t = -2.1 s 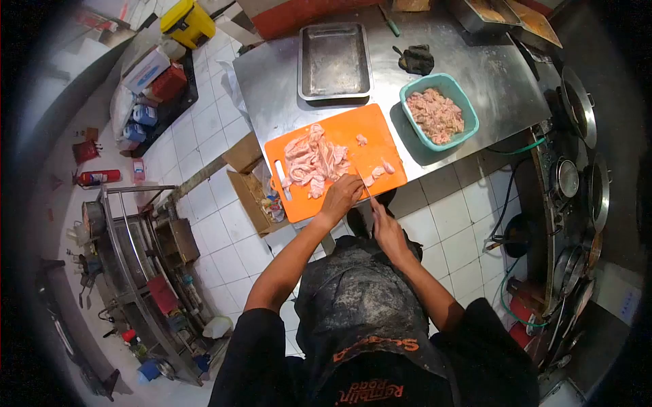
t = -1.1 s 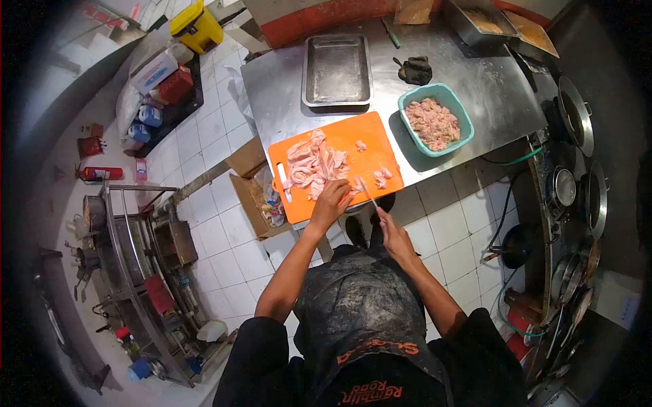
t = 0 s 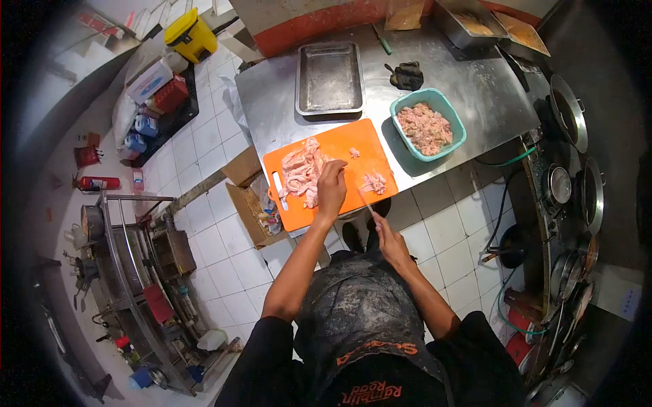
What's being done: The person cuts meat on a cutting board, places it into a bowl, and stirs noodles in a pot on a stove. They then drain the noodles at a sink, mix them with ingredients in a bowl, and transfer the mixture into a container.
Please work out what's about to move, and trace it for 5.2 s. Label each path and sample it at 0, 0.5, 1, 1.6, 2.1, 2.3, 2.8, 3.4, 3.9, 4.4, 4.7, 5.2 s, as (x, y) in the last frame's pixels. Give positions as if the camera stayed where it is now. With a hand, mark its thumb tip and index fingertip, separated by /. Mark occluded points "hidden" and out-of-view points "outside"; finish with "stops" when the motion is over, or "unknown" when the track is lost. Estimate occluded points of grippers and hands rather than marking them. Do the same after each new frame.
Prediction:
kitchen knife: (368, 207) (381, 202) (382, 199) (382, 191) (376, 200) (382, 197) (372, 205) (371, 203) (366, 196) (373, 205) (364, 191) (373, 206)
raw meat strip: hidden hidden (334, 186) (369, 191) (355, 196) (347, 198) (358, 193) (360, 187) stops
left hand: (341, 169)/(344, 160) (361, 185)/(364, 178) (333, 196)/(332, 190) (367, 197)/(366, 187) (346, 201)/(342, 199) (331, 208)/(328, 206) (359, 196)/(357, 189) stops
right hand: (379, 226)/(377, 212) (389, 222)/(388, 207) (384, 218)/(384, 204) (389, 212)/(388, 199) (384, 219)/(384, 206) (389, 214)/(388, 199) (383, 224)/(379, 207) (381, 220)/(378, 205) (375, 213)/(373, 200) (385, 226)/(382, 212) (373, 208)/(371, 194) (386, 229)/(382, 215)

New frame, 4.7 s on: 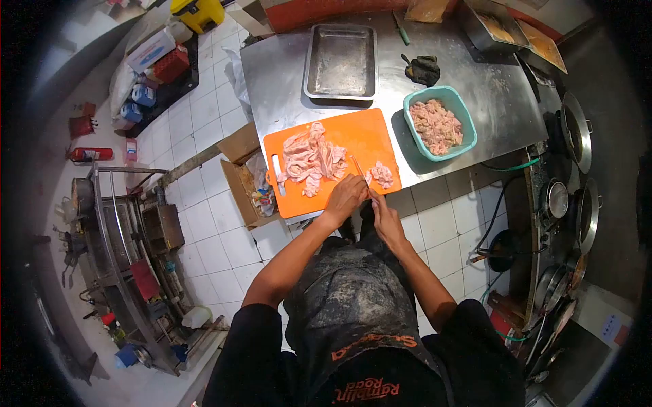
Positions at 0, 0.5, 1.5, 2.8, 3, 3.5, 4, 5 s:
kitchen knife: (367, 184) (375, 201) (370, 195) (370, 202) (369, 204) (368, 204) (365, 194) (356, 201)
left hand: (365, 189)/(363, 185) (363, 188)/(362, 185) (365, 189)/(365, 184) (357, 190)/(356, 184) (360, 190)/(359, 184) (359, 189)/(358, 185) (358, 193)/(358, 188) (349, 194)/(348, 189)
right hand: (374, 203)/(374, 188) (386, 225)/(383, 211) (377, 214)/(377, 200) (378, 220)/(376, 205) (377, 223)/(375, 209) (373, 221)/(373, 207) (372, 213)/(370, 200) (364, 219)/(363, 203)

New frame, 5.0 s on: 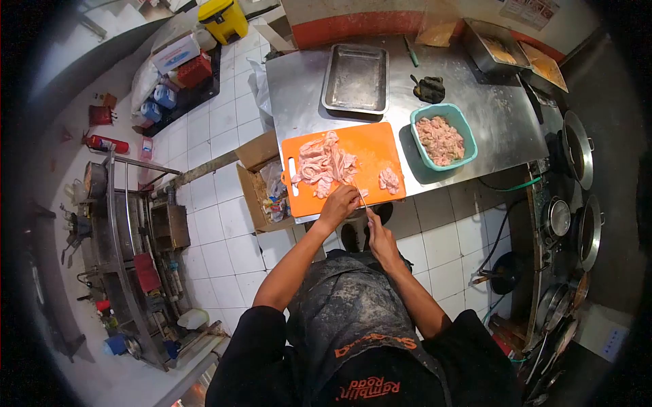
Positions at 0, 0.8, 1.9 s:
kitchen knife: (364, 203) (363, 206) (407, 190)
pale raw meat piece: (362, 193) (362, 194) (388, 182)
left hand: (357, 198)/(357, 193) (358, 198)/(357, 193) (385, 194)/(389, 187)
right hand: (370, 220)/(370, 207) (369, 225)/(369, 212) (414, 206)/(413, 197)

